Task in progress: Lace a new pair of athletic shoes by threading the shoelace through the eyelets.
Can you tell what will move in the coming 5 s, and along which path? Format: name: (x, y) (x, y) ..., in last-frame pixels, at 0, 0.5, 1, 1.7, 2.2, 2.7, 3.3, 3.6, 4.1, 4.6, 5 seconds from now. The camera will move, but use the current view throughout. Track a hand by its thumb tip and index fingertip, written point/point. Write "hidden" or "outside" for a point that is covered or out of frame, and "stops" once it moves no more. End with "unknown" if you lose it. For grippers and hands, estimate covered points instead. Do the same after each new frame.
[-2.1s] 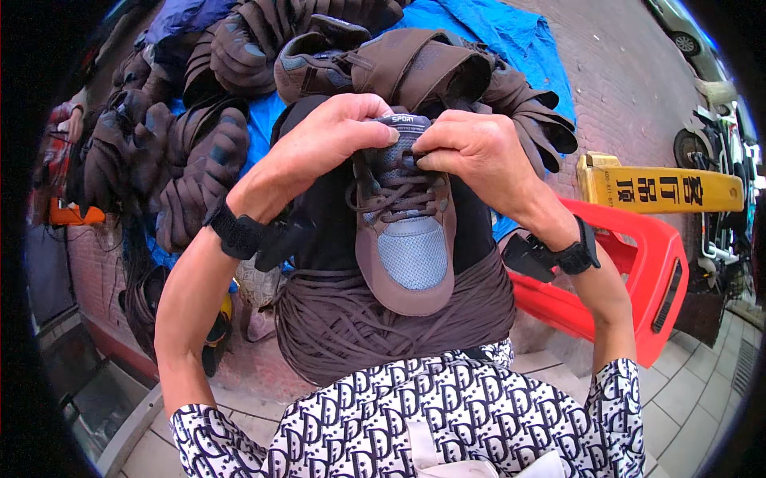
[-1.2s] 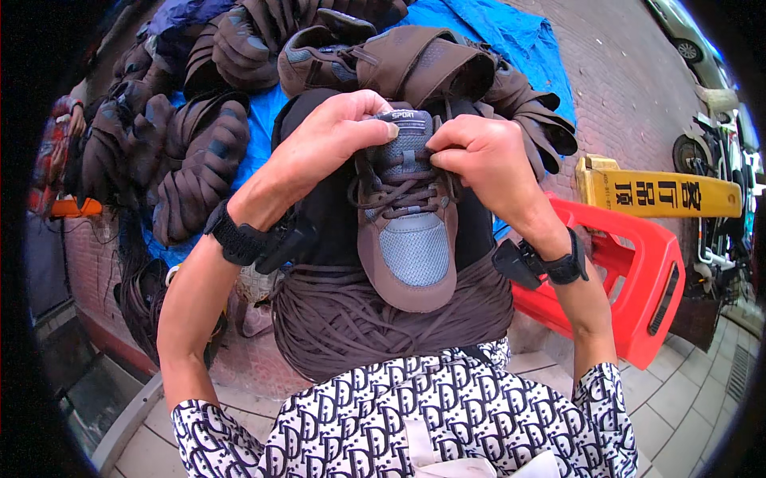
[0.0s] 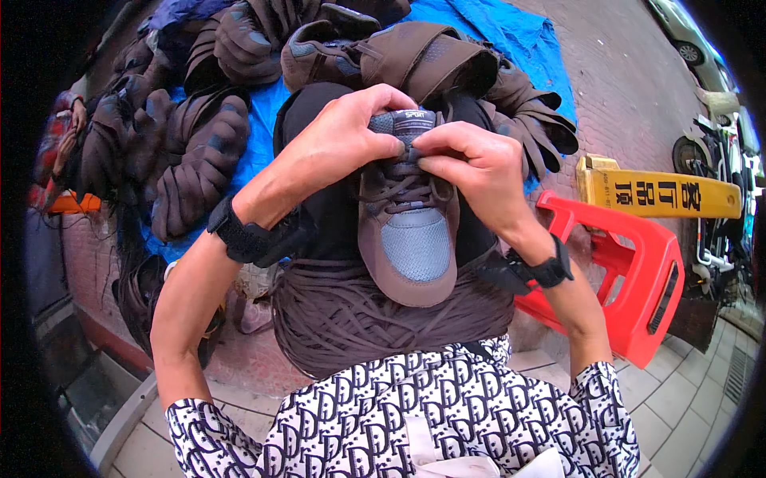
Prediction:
dark brown shoelace: (405, 189) (406, 186) (413, 187) (415, 185) (406, 186) (409, 185) (412, 192) (424, 184) (419, 187) (412, 184) (414, 173)
left hand: (395, 147)/(410, 113) (392, 145)/(408, 105) (375, 145)/(392, 125) (336, 88)/(355, 94) (351, 144)/(354, 132) (344, 163)/(339, 157) (332, 183)/(325, 180) (249, 143)/(244, 141) (145, 192)/(143, 188) (111, 132)/(126, 117) (104, 126)/(109, 109)
right hand: (431, 158)/(427, 141) (427, 154)/(428, 133) (440, 142)/(432, 128) (438, 150)/(430, 127) (441, 153)/(442, 141) (451, 152)/(441, 141) (455, 108)/(454, 106) (591, 52)/(597, 51) (609, 130)/(610, 128) (631, 132)/(622, 119) (651, 132)/(637, 125)

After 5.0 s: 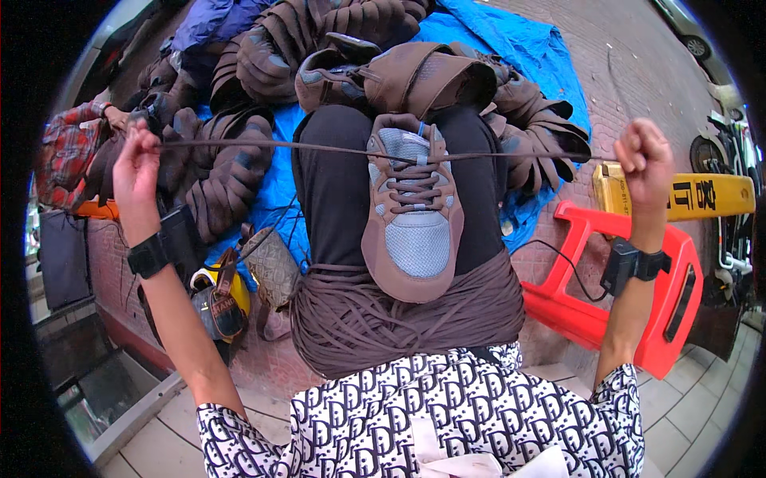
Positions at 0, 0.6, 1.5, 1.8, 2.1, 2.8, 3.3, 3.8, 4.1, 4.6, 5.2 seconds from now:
brown and blue mesh shoe upper: (413, 208) (419, 210) (428, 227) (418, 221) (414, 224) (414, 224) (417, 229) (414, 229) (407, 226) (395, 231) (388, 229)
dark brown shoelace: (414, 185) (419, 187) (429, 206) (419, 199) (413, 199) (414, 211) (412, 211) (410, 218) (403, 208) (390, 212) (383, 209)
left hand: (133, 141)/(137, 125) (326, 132)/(336, 124) (392, 156)/(399, 144) (375, 136)/(384, 128) (174, 138)/(182, 123) (248, 159)/(256, 153) (367, 179)/(367, 171) (377, 192)/(376, 180) (366, 181)/(370, 171) (360, 178)/(352, 181) (377, 144)/(375, 144)
right hand: (647, 130)/(633, 125) (417, 148)/(408, 128) (414, 151)/(416, 144) (430, 128)/(425, 126) (632, 109)/(622, 98) (554, 109)/(544, 99) (407, 182)/(402, 178) (403, 194)/(403, 193) (434, 161)/(429, 155) (424, 173)/(420, 168) (427, 167)/(426, 162)

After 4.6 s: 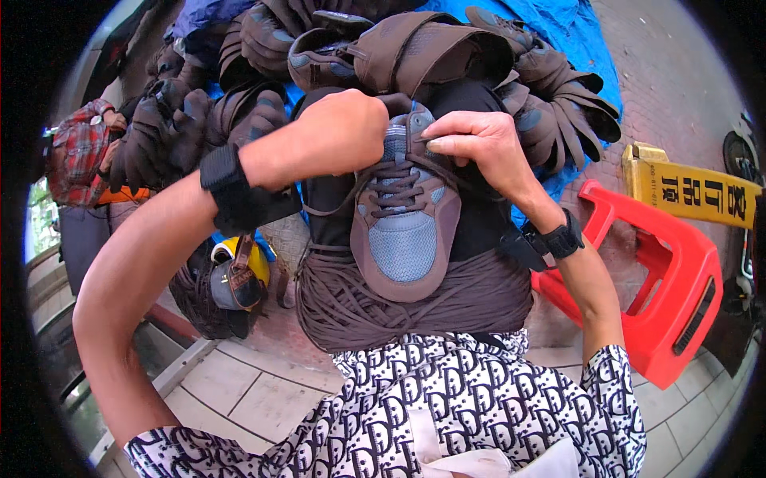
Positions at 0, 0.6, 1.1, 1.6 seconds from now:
left hand: (367, 149)/(359, 153) (382, 115)/(382, 114) (400, 130)/(403, 128) (404, 138)/(398, 144)

